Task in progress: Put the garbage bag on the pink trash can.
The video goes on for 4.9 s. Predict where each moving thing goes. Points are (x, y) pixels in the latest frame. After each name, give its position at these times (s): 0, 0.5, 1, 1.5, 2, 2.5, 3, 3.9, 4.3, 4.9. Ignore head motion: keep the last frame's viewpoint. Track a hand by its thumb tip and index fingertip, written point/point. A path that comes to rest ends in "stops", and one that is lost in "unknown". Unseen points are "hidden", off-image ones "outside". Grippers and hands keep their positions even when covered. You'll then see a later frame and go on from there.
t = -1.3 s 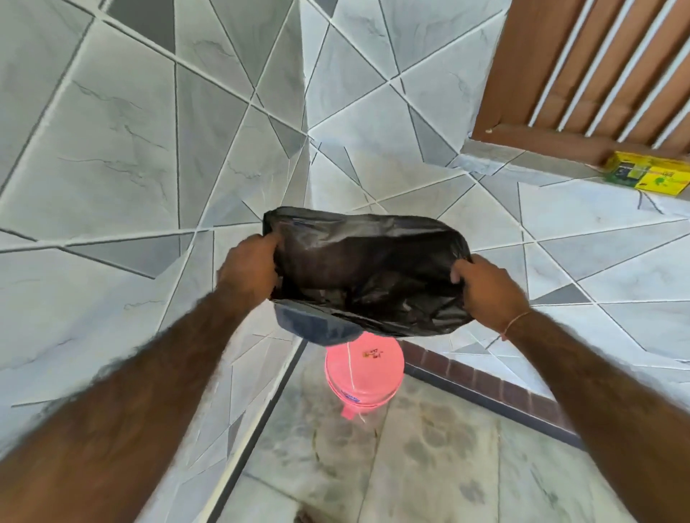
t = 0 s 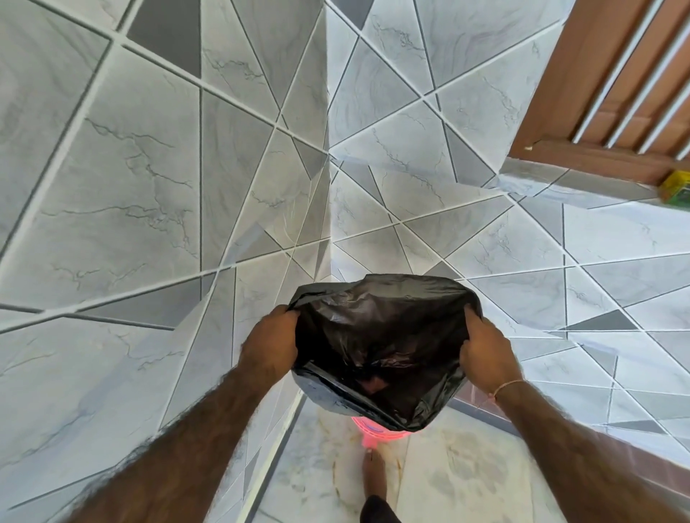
black garbage bag: (383, 350) (378, 349) (386, 367) (391, 375) (398, 355) (391, 348) (386, 379) (384, 387) (389, 382) (391, 368)
left hand: (308, 329)/(296, 315) (307, 330)/(299, 319) (336, 355)/(329, 355) (332, 364)/(337, 361) (341, 346)/(341, 339) (347, 373)/(349, 353) (337, 402)/(341, 396) (337, 411)/(341, 392) (344, 400)/(358, 381) (356, 377)/(358, 363)
right hand: (466, 340)/(465, 304) (457, 338)/(454, 304) (451, 367)/(441, 330) (444, 371)/(431, 350) (454, 350)/(450, 326) (431, 376)/(427, 349) (423, 410)/(419, 386) (429, 422)/(422, 395) (435, 406)/(428, 386) (424, 388)/(425, 379)

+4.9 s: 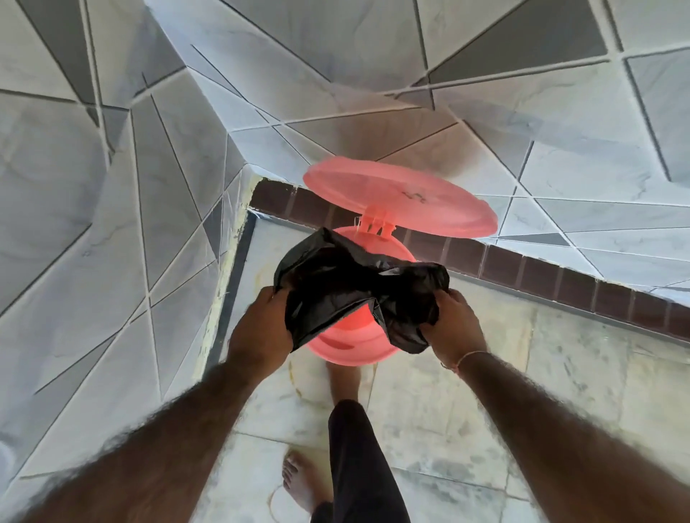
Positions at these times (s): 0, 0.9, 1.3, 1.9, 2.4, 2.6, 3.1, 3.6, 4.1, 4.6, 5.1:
black garbage bag: (361, 289) (359, 287) (356, 256) (354, 310) (357, 309) (362, 301) (362, 294) (358, 293) stops
pink trash can lid: (400, 196) (400, 196) (400, 196) (400, 196) (400, 196) (400, 196) (400, 196) (400, 196) (400, 196) (401, 229) (358, 298)
left hand: (289, 321)/(293, 286) (279, 304)/(278, 264) (272, 270)/(274, 224) (297, 327)/(288, 294) (294, 335)/(279, 298) (293, 306)/(285, 273) (319, 240)/(315, 237) (314, 235)/(314, 252) (277, 274)/(282, 281) (308, 189)/(324, 201) (315, 322)/(299, 290)
right hand: (426, 325)/(426, 299) (435, 309)/(442, 262) (440, 280)/(435, 232) (420, 348)/(427, 317) (418, 329)/(427, 305) (427, 308)/(433, 259) (404, 241)/(405, 243) (427, 258)/(417, 269) (466, 284)/(451, 293) (483, 242)/(474, 249) (397, 330)/(416, 304)

